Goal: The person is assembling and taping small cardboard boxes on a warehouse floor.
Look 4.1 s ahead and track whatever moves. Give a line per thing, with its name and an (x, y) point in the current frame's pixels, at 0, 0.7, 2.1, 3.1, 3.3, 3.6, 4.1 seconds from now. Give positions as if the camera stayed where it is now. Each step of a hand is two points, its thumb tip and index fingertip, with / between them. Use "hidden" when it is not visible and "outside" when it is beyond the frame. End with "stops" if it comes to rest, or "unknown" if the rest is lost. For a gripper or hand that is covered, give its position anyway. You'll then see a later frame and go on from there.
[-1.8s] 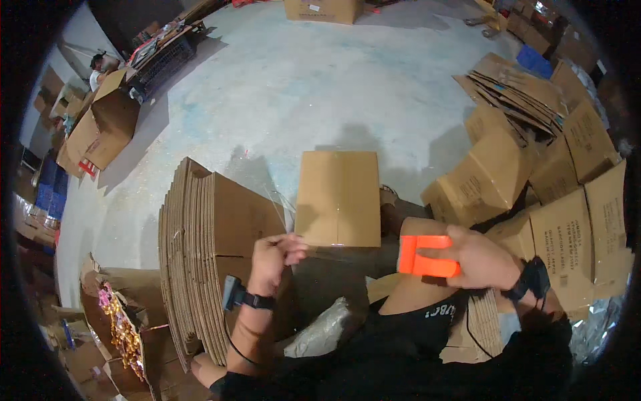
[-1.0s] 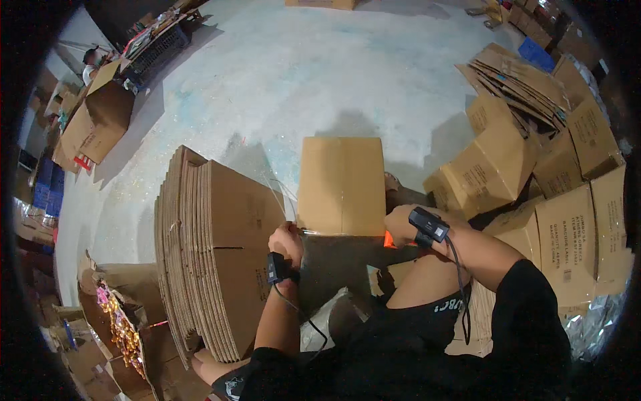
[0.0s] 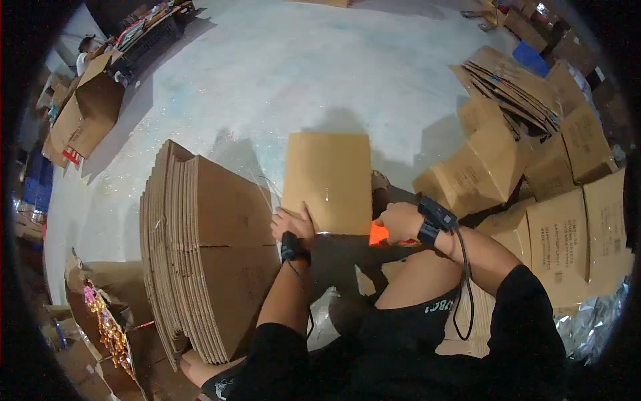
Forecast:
orange tape dispenser with tape roll: (385, 235) (390, 229) (362, 263) (367, 189) (356, 244) (341, 281) (409, 160)
small brown cardboard box: (327, 184) (317, 183) (317, 171) (303, 187) (311, 196) (333, 189) (354, 186)
left hand: (303, 205)/(278, 209) (273, 200)/(273, 213) (328, 209)/(290, 218) (295, 223)/(291, 226) (266, 208)/(259, 199) (277, 205)/(262, 189) (306, 186)/(300, 204)
right hand: (393, 240)/(385, 225) (411, 241)/(387, 221) (350, 260)/(353, 250) (377, 181)/(380, 183) (360, 231)/(365, 233) (345, 275)/(334, 270) (419, 156)/(411, 155)

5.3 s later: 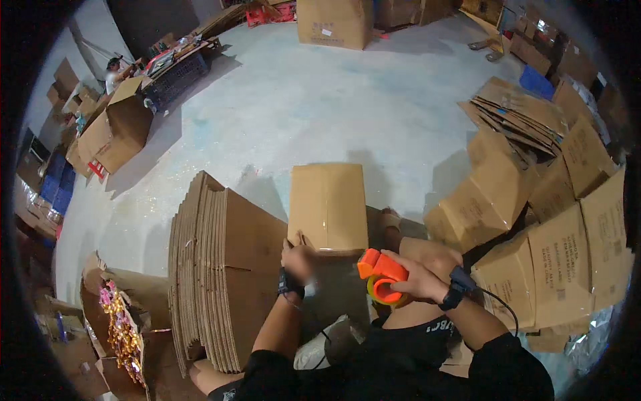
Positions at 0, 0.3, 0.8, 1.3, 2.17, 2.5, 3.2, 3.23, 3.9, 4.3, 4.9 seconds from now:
orange tape dispenser with tape roll: (383, 275) (359, 281) (403, 240) (381, 247) (355, 294) (349, 301) (344, 284) (343, 280) (309, 238) (318, 233) (350, 218)
small brown cardboard box: (329, 210) (328, 209) (328, 209) (328, 209) (314, 217) (314, 219) (426, 65) stops
stack of flattened cardboard boxes: (222, 271) (222, 271) (222, 271) (222, 271) (222, 271) (222, 271) (222, 271) (222, 271) (222, 271) (217, 280) (229, 285)
left hand: (308, 250)/(295, 232) (331, 270)/(343, 274) (278, 248)/(283, 249) (279, 245)/(279, 251) (311, 241)/(297, 249) (312, 252)/(323, 254) (261, 260)/(235, 247) (249, 271)/(220, 258) (236, 316)/(210, 297) (246, 305)/(219, 290) (239, 296)/(205, 289)
right hand: (388, 286)/(381, 253) (375, 296)/(354, 268) (413, 251)/(393, 236) (395, 256)/(377, 241) (365, 258)/(362, 253) (381, 217)/(385, 211) (351, 265)/(352, 261) (349, 274)/(350, 271) (301, 243)/(307, 236) (317, 232)/(328, 222) (347, 219)/(355, 211)

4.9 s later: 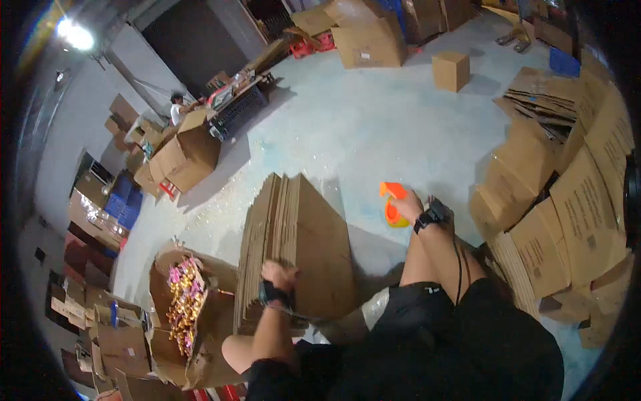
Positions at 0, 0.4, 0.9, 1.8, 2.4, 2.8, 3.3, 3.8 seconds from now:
orange tape dispenser with tape roll: (395, 204) (398, 204) (419, 203) (456, 196) (436, 191) (446, 188) (412, 240) (415, 251)
small brown cardboard box: hidden hidden hidden (309, 241) (327, 215) (352, 156) (399, 230) (384, 228)
stack of flattened cardboard boxes: (292, 251) (289, 245) (296, 229) (302, 212) (276, 192) stops
left hand: (300, 271)/(272, 265) (273, 267)/(250, 256) (282, 245)/(266, 236) (293, 236)/(285, 235) (298, 217)/(295, 213) (335, 158)/(338, 154) (361, 238)/(350, 233) (337, 220)/(330, 226)
right hand: (391, 203)/(399, 198) (395, 202)/(405, 194) (417, 206)/(425, 196) (458, 195)/(460, 193) (442, 190)/(440, 184) (459, 199)/(450, 186) (420, 251)/(415, 222) (431, 259)/(422, 239)

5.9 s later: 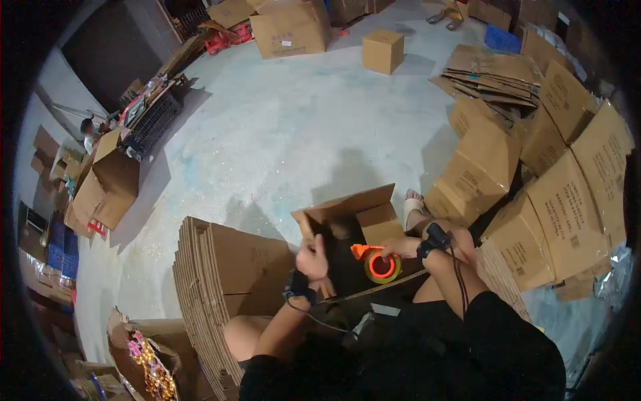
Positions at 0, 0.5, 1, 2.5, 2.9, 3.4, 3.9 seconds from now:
orange tape dispenser with tape roll: (378, 262) (382, 251) (368, 175) (355, 262) stops
small brown cardboard box: (356, 246) (362, 244) (361, 241) (362, 264) stops
left hand: (322, 239)/(317, 250) (360, 305)/(356, 290) (340, 265)/(304, 259) (325, 249)/(309, 238) (334, 246)/(338, 250) (342, 257)/(347, 251) (337, 255)/(342, 248)
right hand: (383, 259)/(382, 260) (388, 249)/(389, 251) (373, 181)/(368, 181) (368, 276)/(355, 246) (368, 271)/(357, 244) (369, 275)/(353, 247) (365, 273)/(352, 246)

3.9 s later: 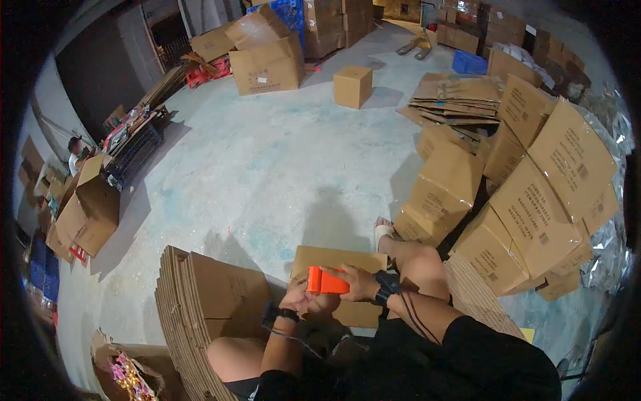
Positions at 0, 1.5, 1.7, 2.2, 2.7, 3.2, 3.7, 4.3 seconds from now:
orange tape dispenser with tape roll: (327, 282) (324, 287) (328, 286) (384, 285) (379, 322) (355, 333) (354, 318) (355, 311)
small brown cardboard box: (338, 285) (342, 286) (340, 285) (317, 287) (317, 291) (328, 266) (319, 265) (320, 265)
left hand: (313, 280)/(317, 273) (302, 269)/(299, 283) (295, 265)/(291, 280) (273, 261)/(272, 277) (275, 259)/(270, 274) (361, 293)/(340, 268) (327, 298)/(327, 283) (321, 300)/(337, 301)
right hand: (340, 294)/(324, 268) (331, 297)/(318, 279) (339, 299)/(325, 279) (401, 294)/(382, 277) (365, 318)/(373, 314) (367, 320)/(369, 312) (363, 326)/(347, 309) (369, 325)/(350, 301)

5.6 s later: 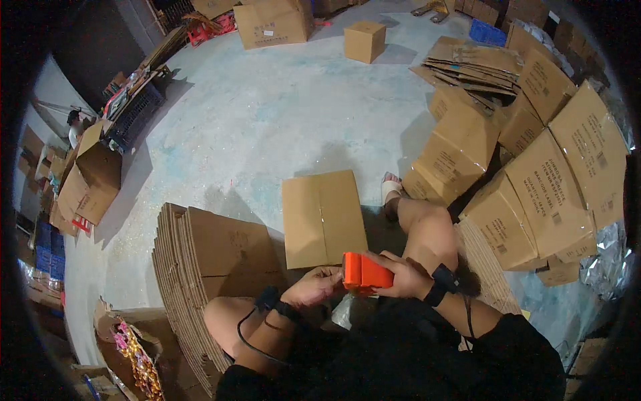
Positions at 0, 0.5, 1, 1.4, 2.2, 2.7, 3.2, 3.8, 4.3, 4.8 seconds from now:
orange tape dispenser with tape roll: (367, 273) (365, 275) (367, 275) (363, 279) (394, 248) (373, 257) (397, 249) (379, 266) (346, 289) (344, 279)
small brown cardboard box: (324, 220) (324, 220) (324, 220) (324, 220) (324, 220) (324, 220) (324, 220) (324, 222) (313, 229) (304, 216)
left hand: (342, 273)/(351, 279) (343, 283)/(350, 281) (344, 280)/(353, 279) (345, 275)/(352, 277) (275, 261)/(276, 266) (275, 266)/(272, 268) (269, 259)/(268, 263) (290, 265)/(282, 268) (262, 239)/(262, 250) (279, 259)/(284, 258)
right hand: (377, 291)/(366, 251) (374, 290)/(365, 252) (376, 292)/(364, 251) (376, 296)/(359, 258) (411, 260)/(391, 245) (393, 261)/(383, 251) (410, 257)/(402, 242) (384, 261)/(383, 252) (355, 289)/(354, 280) (353, 281)/(347, 271)

